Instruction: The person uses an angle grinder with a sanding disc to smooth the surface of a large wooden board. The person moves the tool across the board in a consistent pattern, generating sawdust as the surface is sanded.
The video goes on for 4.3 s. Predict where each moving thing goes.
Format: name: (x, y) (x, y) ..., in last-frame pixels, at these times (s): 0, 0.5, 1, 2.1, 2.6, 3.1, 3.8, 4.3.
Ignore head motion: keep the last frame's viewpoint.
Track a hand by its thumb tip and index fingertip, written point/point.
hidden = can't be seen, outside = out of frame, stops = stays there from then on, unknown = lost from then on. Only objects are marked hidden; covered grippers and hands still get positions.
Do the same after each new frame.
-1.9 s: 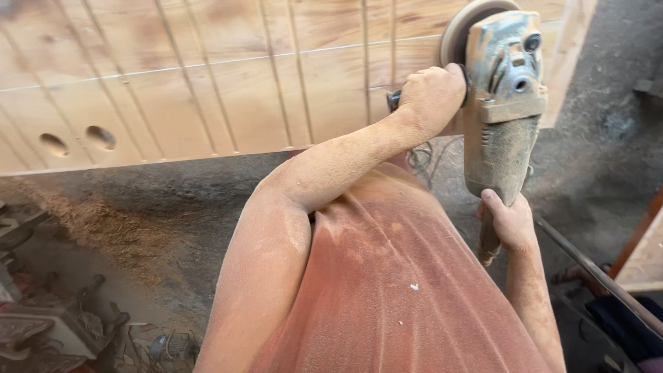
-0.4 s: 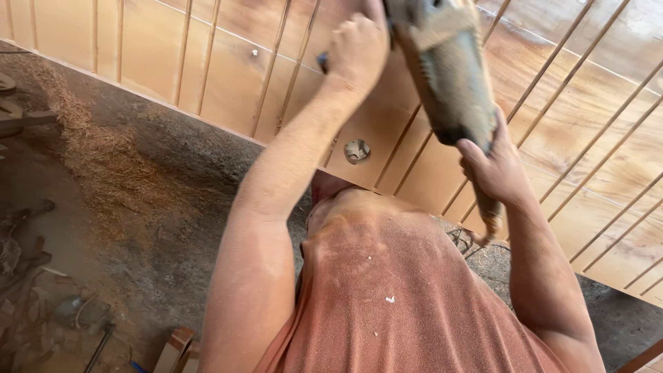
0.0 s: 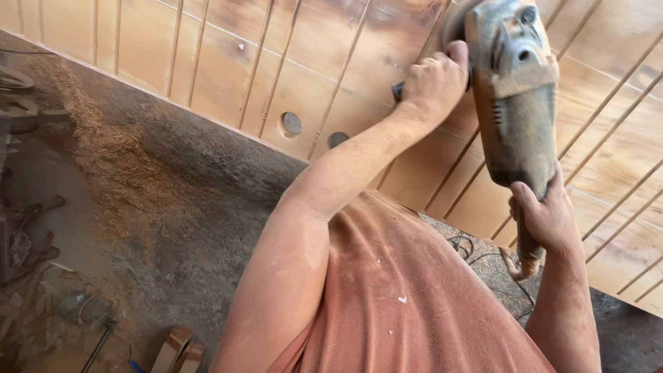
dusty angle grinder with sanding disc: (516, 106) (541, 125) (498, 107) (578, 149) (554, 156) (421, 99) (573, 158) (492, 153)
left hand: (447, 57)/(445, 48) (502, 68)/(503, 55) (453, 70)/(443, 55) (534, 118)/(515, 100) (504, 105)/(508, 83) (334, 61)/(333, 55) (512, 109)/(512, 106) (425, 106)/(421, 110)
right hand: (519, 181)/(549, 151) (505, 203)/(515, 195) (478, 189)/(490, 178) (562, 218)/(580, 197) (520, 225)/(525, 212) (435, 179)/(471, 146) (561, 222)/(557, 213) (487, 221)/(504, 200)

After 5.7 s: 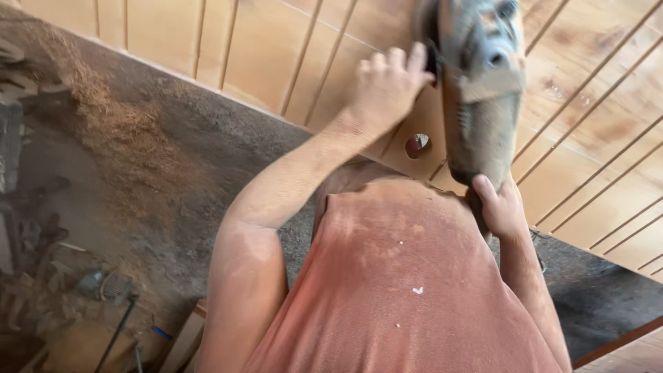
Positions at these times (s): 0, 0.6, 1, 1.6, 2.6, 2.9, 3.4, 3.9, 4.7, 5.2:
dusty angle grinder with sanding disc: (485, 104) (569, 112) (608, 133) (483, 74) (564, 172) (484, 125) (585, 180) (523, 121) (545, 99) (532, 75)
left hand: (431, 77)/(415, 42) (515, 80)/(491, 60) (578, 94)/(557, 71) (429, 25)/outside (539, 141)/(534, 114) (437, 102)/(424, 79) (564, 150)/(548, 128) (490, 88)/(484, 66) (478, 52)/(479, 37) (458, 37)/(464, 13)
right hand: (479, 176)/(484, 163) (553, 181)/(548, 181) (587, 189)/(569, 199) (478, 145)/(495, 135) (530, 229)/(526, 221) (486, 195)/(507, 172) (553, 230)/(549, 227) (493, 198)/(514, 181) (504, 187)/(514, 171) (485, 178)/(499, 163)

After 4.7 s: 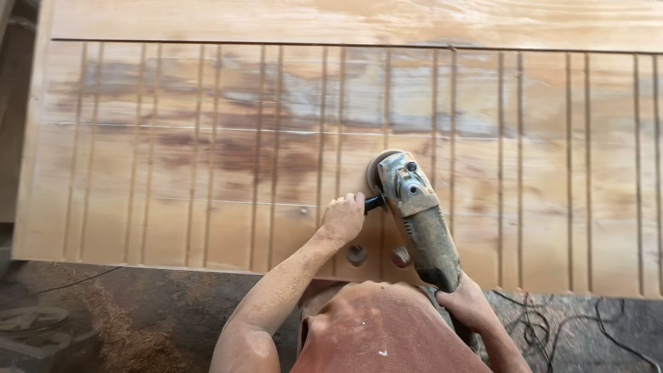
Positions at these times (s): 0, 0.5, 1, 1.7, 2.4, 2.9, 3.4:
dusty angle grinder with sanding disc: (423, 220) (395, 211) (340, 198) (352, 213) (344, 211) (393, 231) (288, 217)
left hand: (360, 209)/(356, 201) (337, 207)/(333, 194) (279, 191)/(275, 189) (310, 204)/(303, 199) (292, 205)/(287, 202) (343, 215)/(336, 209) (236, 217)/(230, 217)
right hand: (440, 295)/(446, 278) (412, 293)/(424, 276) (374, 255)/(396, 227) (375, 271)/(381, 266) (371, 265)/(389, 248) (415, 291)/(417, 297) (322, 262)/(340, 243)

